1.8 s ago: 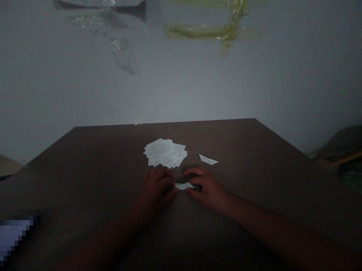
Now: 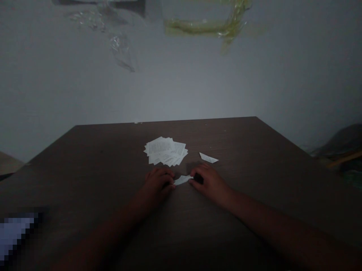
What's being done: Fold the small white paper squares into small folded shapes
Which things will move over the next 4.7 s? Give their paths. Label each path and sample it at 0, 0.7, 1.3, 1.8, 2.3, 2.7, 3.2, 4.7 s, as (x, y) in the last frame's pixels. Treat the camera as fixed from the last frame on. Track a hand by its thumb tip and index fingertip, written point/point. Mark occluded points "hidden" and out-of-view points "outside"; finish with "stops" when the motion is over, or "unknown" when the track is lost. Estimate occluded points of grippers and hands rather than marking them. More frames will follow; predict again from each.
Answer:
small folded white paper: (183, 180) (182, 181) (182, 181) (182, 181) (182, 181) (181, 178) (181, 179) (184, 196)
left hand: (171, 186)/(171, 189) (170, 185)/(171, 187) (169, 184)/(174, 186) (168, 184)/(174, 186) (167, 185)/(173, 187) (168, 185)/(174, 187) (168, 184)/(173, 186) (174, 199)/(186, 197)
right hand: (190, 182)/(190, 180) (189, 183)/(189, 183) (191, 184)/(191, 185) (193, 184)/(192, 186) (193, 183)/(189, 187) (189, 181)/(184, 185) (188, 184)/(185, 188) (187, 208)/(175, 190)

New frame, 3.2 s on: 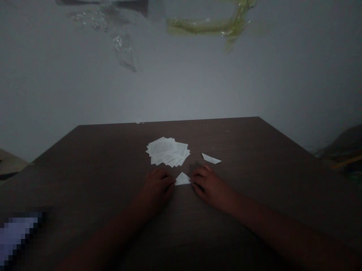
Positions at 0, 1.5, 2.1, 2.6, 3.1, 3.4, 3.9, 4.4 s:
small folded white paper: (183, 179) (186, 197) (189, 196) (185, 189) (187, 191) (186, 185) (189, 187) (188, 189)
left hand: (170, 185)/(175, 187) (176, 200)/(188, 198) (182, 196)/(180, 197) (180, 194)/(180, 197) (180, 195)/(185, 198) (178, 193)/(186, 196) (180, 199)/(183, 203) (177, 198)/(182, 203)
right hand: (191, 184)/(188, 188) (189, 209)/(178, 191) (189, 205)/(180, 195) (191, 194)/(190, 196) (191, 189)/(191, 190) (191, 190)/(192, 192) (195, 181)/(193, 180) (193, 184)/(191, 182)

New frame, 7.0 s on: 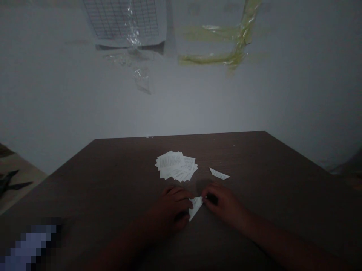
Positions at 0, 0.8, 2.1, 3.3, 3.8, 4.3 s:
left hand: (183, 217)/(193, 214) (183, 216)/(193, 213) (180, 207)/(185, 213) (178, 210)/(186, 215) (190, 235)/(198, 220) (183, 216)/(190, 214)
right hand: (203, 200)/(201, 201) (203, 200)/(201, 204) (203, 205)/(201, 213) (203, 211)/(199, 215) (203, 219)/(196, 220) (201, 220)/(196, 224)

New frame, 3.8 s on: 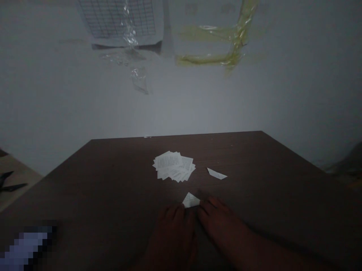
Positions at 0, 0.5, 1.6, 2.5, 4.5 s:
small folded white paper: (191, 201) (190, 208) (192, 211) (198, 204) (190, 207)
left hand: (188, 235)/(195, 219) (180, 216)/(187, 213) (181, 222)/(194, 210) (195, 210)/(195, 200) unknown
right hand: (200, 218)/(194, 219) (199, 219)/(193, 223) (189, 223)/(190, 213) (191, 211)/(193, 205) (189, 212)/(193, 200)

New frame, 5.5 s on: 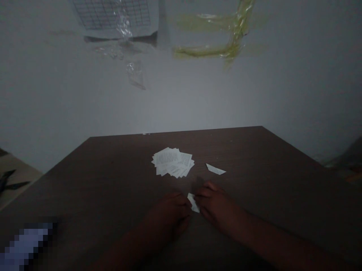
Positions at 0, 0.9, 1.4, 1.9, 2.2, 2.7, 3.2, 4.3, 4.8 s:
small folded white paper: (193, 203) (193, 207) (193, 205) (190, 213) (191, 212) (190, 212) (189, 211) (188, 211) (189, 206)
left hand: (185, 220)/(190, 229) (186, 220)/(191, 224) (184, 223)/(197, 221) (179, 217)/(190, 219) (182, 216)/(191, 214) (181, 215)/(191, 213) (182, 226)/(192, 217) (180, 214)/(183, 219) (181, 206)/(183, 207)
right hand: (197, 205)/(192, 211) (199, 204)/(192, 206) (195, 212)/(190, 204) (194, 207)/(190, 204) (194, 204)/(191, 203) (191, 217)/(190, 203) (192, 221)/(187, 209) (191, 211)/(190, 215) (193, 203)/(191, 208)

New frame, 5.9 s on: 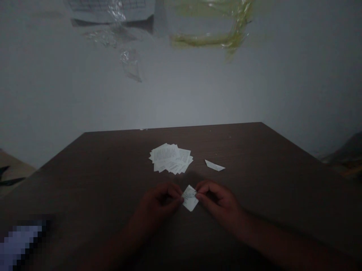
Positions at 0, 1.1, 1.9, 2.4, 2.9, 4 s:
left hand: (183, 199)/(173, 204) (185, 198)/(174, 201) (186, 204)/(176, 204) (186, 207)/(176, 203) unknown
right hand: (192, 195)/(196, 200) (194, 194)/(204, 198) (193, 194)/(205, 199) (193, 194)/(205, 198) (192, 195)/(204, 199) (190, 198)/(203, 194)

